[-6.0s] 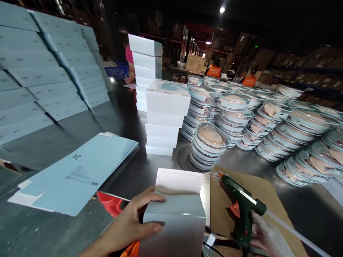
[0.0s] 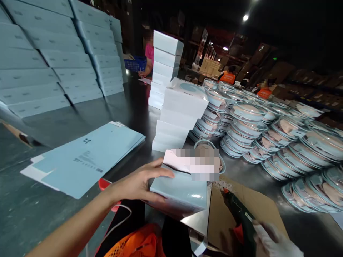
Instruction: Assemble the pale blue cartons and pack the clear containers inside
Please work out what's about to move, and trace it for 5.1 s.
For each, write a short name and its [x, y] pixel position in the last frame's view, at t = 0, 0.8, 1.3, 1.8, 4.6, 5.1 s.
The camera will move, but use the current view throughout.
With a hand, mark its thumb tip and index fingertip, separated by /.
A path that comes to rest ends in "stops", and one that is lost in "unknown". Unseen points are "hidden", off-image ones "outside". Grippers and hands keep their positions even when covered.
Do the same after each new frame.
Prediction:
pale blue carton: [181, 187] [179, 190] [188, 136] [198, 80] [195, 84] [195, 84]
pale blue carton: [88, 156] [88, 156] [88, 156] [90, 152] [180, 213] [181, 214]
green hot glue gun: hidden [242, 219] [242, 219] [242, 219] hidden [228, 226]
left hand: [165, 202]/[174, 180] [167, 198]/[174, 189] [129, 150]/[128, 132] [93, 127]/[83, 125] [170, 222]/[178, 200] [170, 224]/[175, 201]

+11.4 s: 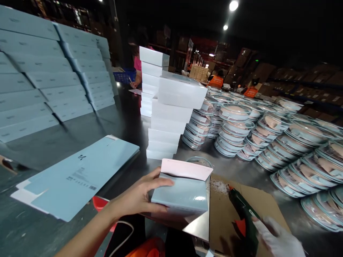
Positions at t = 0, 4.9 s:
pale blue carton: [181, 193] [184, 66]
pale blue carton: [80, 175] [179, 223]
left hand: [166, 209]/[174, 186] [162, 237]/[167, 210]

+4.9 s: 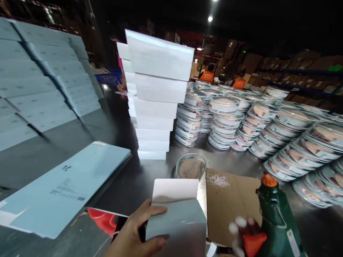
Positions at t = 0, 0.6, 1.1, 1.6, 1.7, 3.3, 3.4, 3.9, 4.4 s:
pale blue carton: [176, 221] [178, 218] [175, 223] [175, 236] [175, 237] [119, 193] [127, 195] [176, 208] [172, 206]
green hot glue gun: hidden hidden [223, 225] [236, 207] [239, 210] stops
clear oval container with blue rims: [191, 168] [191, 168] [191, 168] [191, 168] [191, 168] [190, 167] [194, 164] [204, 168] [172, 198]
left hand: [159, 238]/[163, 211] [162, 235]/[174, 210] [160, 233]/[164, 209] [158, 245]/[164, 219] [159, 246]/[165, 220] [106, 202]/[118, 189] [111, 204]/[120, 193] [160, 221]/[163, 183] [147, 236]/[157, 198]

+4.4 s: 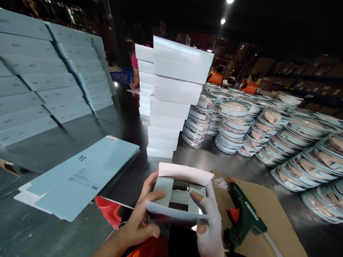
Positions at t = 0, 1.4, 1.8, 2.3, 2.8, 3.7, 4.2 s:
pale blue carton: [181, 203] [184, 194] [186, 197] [183, 195] [183, 194] [185, 193] outside
green hot glue gun: [245, 213] hidden hidden [259, 207] [249, 249] [249, 249] hidden
left hand: [158, 229]/[167, 195] [178, 192]/[179, 173] [185, 200]/[185, 180] [173, 197]/[176, 178] [168, 209]/[176, 187] [154, 182]/[157, 171] [150, 180]/[154, 175]

